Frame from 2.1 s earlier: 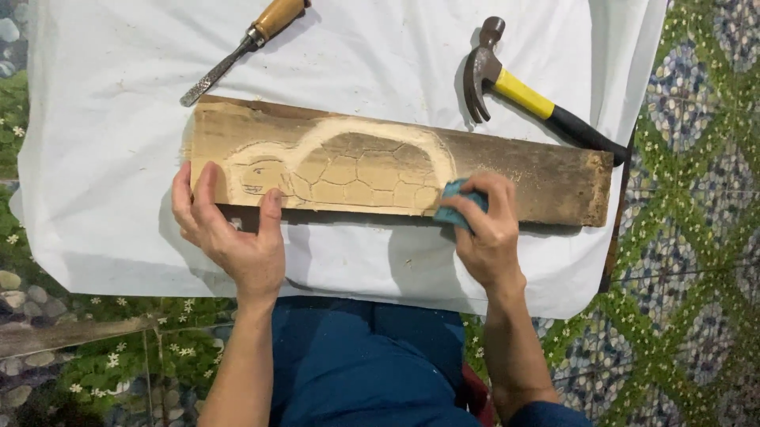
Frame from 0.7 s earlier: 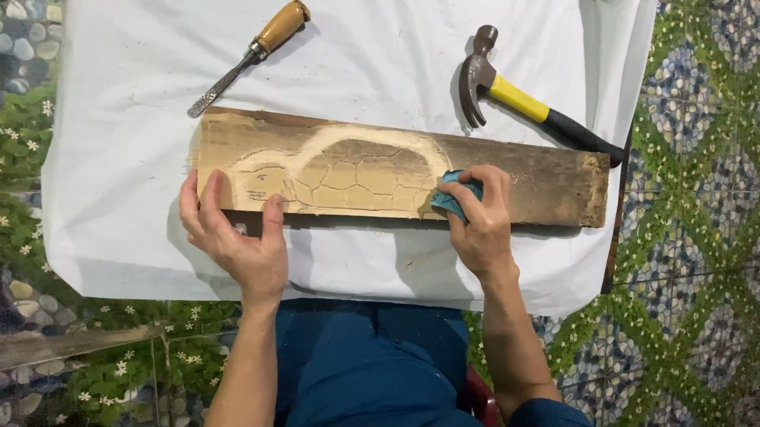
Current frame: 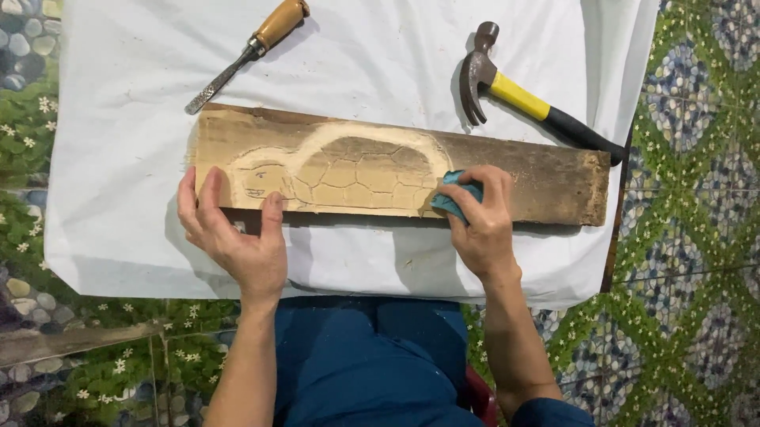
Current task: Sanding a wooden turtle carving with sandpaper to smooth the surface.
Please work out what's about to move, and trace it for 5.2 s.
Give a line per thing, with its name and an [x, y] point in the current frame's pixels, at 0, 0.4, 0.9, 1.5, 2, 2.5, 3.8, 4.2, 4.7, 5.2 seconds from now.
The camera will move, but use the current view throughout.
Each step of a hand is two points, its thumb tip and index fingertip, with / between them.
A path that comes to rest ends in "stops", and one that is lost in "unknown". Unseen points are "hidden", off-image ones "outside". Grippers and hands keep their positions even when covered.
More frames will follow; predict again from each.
blue folded sandpaper: [455, 195] [468, 200] [456, 191] [454, 185] [457, 177] [451, 171] [429, 197] [428, 198] [439, 210] [444, 216]
right hand: [444, 196]/[440, 192] [453, 199]/[450, 198] [449, 191]/[444, 193] [445, 186]/[445, 187] [442, 179]/[444, 181] [430, 176]/[436, 170] [420, 199]/[415, 200] [419, 202]/[416, 203] [429, 213]/[424, 212] [437, 215]/[432, 212]

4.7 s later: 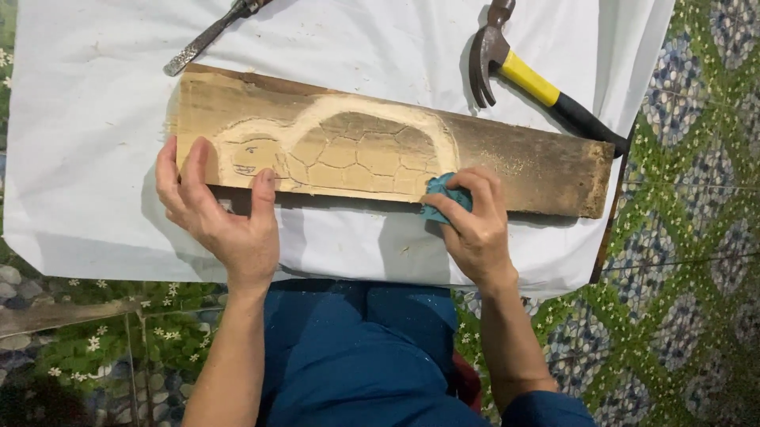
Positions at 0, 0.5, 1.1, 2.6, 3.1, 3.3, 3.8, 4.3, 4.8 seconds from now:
blue folded sandpaper: [444, 197] [448, 203] [426, 201] [393, 198] [389, 177] [384, 177] [386, 172] [368, 198] [384, 201]
right hand: [433, 199]/[428, 198] [441, 202]/[436, 199] [412, 202]/[409, 199] [396, 199]/[382, 200] [386, 179]/[374, 179] [381, 181]/[373, 181] [380, 175]/[370, 176] [366, 196]/[355, 199] [387, 197]/[374, 197]

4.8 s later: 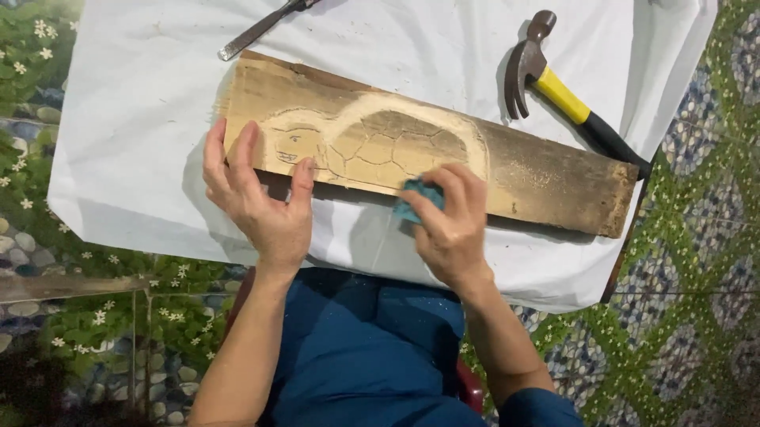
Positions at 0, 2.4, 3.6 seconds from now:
blue folded sandpaper: [417, 200] [495, 211] [463, 209]
right hand: [421, 196]/[407, 195] [497, 209]/[478, 204] [462, 210]/[455, 202]

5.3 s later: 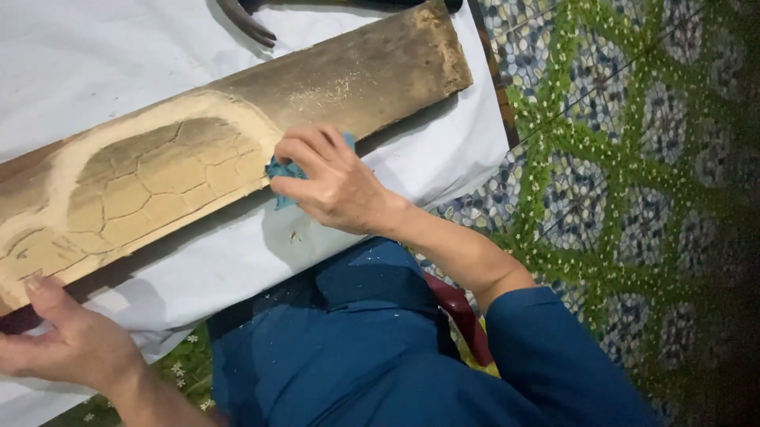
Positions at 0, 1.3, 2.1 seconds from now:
blue folded sandpaper: [297, 168] [215, 207] [180, 225]
right hand: [292, 168]/[282, 181] [210, 208]/[204, 216] [179, 226]/[165, 234]

